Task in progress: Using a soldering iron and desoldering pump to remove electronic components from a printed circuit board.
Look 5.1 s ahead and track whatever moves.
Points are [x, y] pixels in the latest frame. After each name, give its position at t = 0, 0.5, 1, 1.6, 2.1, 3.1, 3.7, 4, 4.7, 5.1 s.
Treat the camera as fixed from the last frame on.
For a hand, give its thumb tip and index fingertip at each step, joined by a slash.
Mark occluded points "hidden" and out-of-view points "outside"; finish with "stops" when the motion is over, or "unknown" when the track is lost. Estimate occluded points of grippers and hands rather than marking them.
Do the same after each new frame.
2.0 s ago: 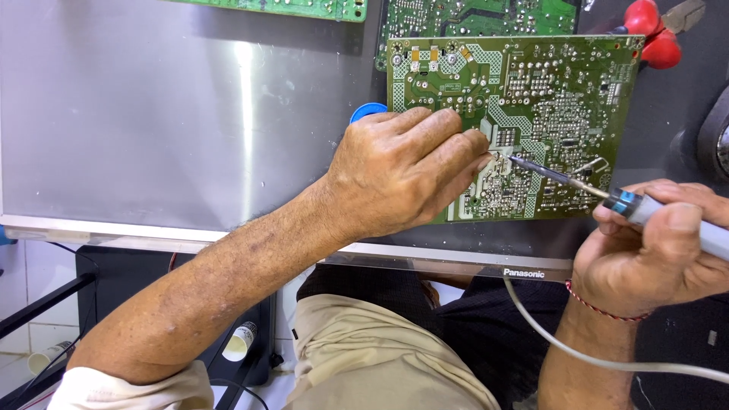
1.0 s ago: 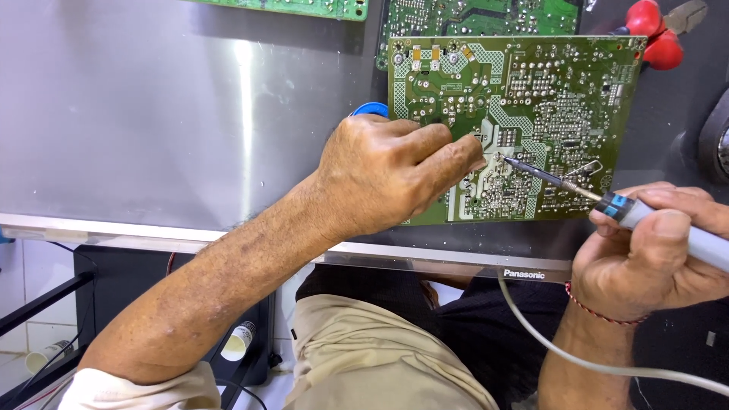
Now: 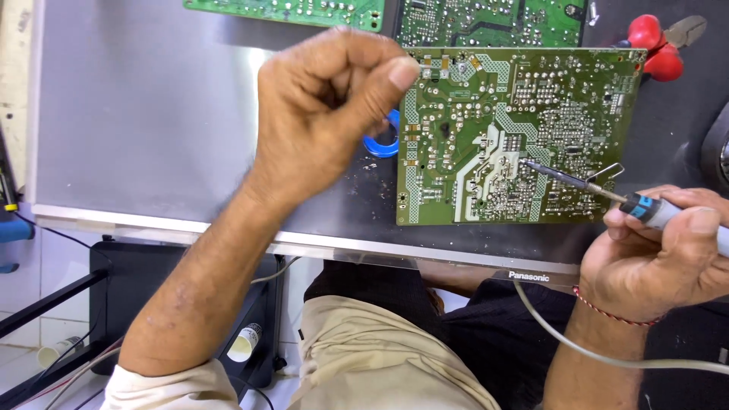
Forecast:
soldering iron with grey-blue handle: [640, 206] [632, 191] [610, 181] [606, 181] stops
short thin piece of wire: [433, 68] [463, 100] [484, 123] stops
left hand: [405, 73]/[404, 80] [443, 101]/[457, 125] [470, 112]/[459, 112] [463, 113]/[448, 123] [465, 113]/[454, 122] [469, 113]/[467, 117] [474, 112]/[469, 115] [473, 114]/[471, 113] [473, 114]/[467, 118] [473, 115]/[467, 119]
right hand: [702, 213]/[667, 209] [687, 192]/[658, 190] [666, 181]/[652, 181] [657, 182]/[650, 183] [652, 186]/[647, 187] [644, 183]/[643, 183] [649, 181]/[643, 178] [649, 183]/[650, 179] [648, 181]/[637, 179] [649, 180]/[648, 180]

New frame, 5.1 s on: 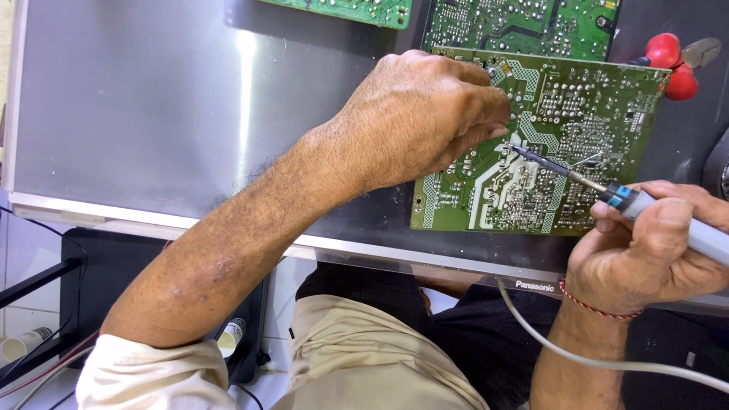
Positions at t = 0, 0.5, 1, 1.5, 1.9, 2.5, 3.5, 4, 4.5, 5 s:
left hand: [502, 123]/[494, 126] [503, 129]/[492, 127] [501, 126]/[490, 127] [496, 137]/[489, 122] [495, 137]/[495, 126] [496, 133]/[488, 128] [494, 127]/[481, 132] [502, 127]/[482, 129] stops

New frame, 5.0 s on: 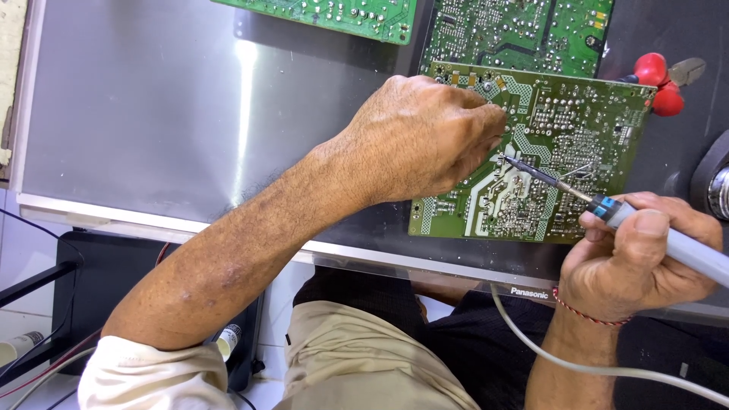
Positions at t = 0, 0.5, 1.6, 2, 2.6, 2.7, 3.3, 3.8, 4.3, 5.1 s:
soldering iron with grey-blue handle: [606, 208] [610, 209] [653, 245] [655, 226] [640, 247] [641, 250] [662, 229] [638, 255] [629, 261] [622, 256]
short thin piece of wire: [502, 149] [502, 150] [530, 145] hidden hidden hidden hidden [531, 176] [531, 190] [529, 187]
left hand: [496, 136]/[474, 139] [497, 137]/[478, 134] [514, 140]/[506, 135] [491, 121]/[492, 114] [524, 160]/[514, 181] [512, 149]/[513, 169] [486, 123]/[486, 142] [496, 154]/[491, 175] [497, 170]/[494, 184] [492, 164]/[493, 181]
right hand: [650, 211]/[643, 206] [659, 211]/[646, 210] [706, 257]/[678, 250] [706, 224]/[682, 231] [689, 248]/[676, 261] [696, 253]/[679, 262] [715, 219]/[695, 233] [695, 256]/[680, 271] [682, 269]/[672, 284] [676, 259]/[661, 277]

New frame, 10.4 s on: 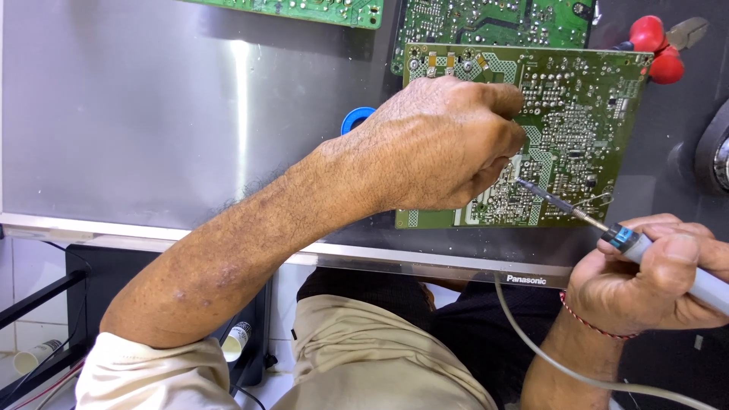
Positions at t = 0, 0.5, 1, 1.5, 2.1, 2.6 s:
soldering iron with grey-blue handle: [622, 238] [619, 234] [618, 232] [618, 232] [656, 234] [633, 251]
short thin piece of wire: [513, 170] [514, 167] [513, 167] [514, 167] [534, 118] [525, 166]
left hand: [483, 153]/[474, 166] [487, 153]/[476, 165] [485, 154]/[477, 167] [480, 158]/[476, 168] [493, 109]/[491, 126] [485, 151]/[480, 174]
right hand: [683, 239]/[670, 250] [674, 234]/[671, 251] [672, 230]/[666, 249] [670, 232]/[661, 250] [719, 237]/[677, 237] [684, 252]/[659, 272]

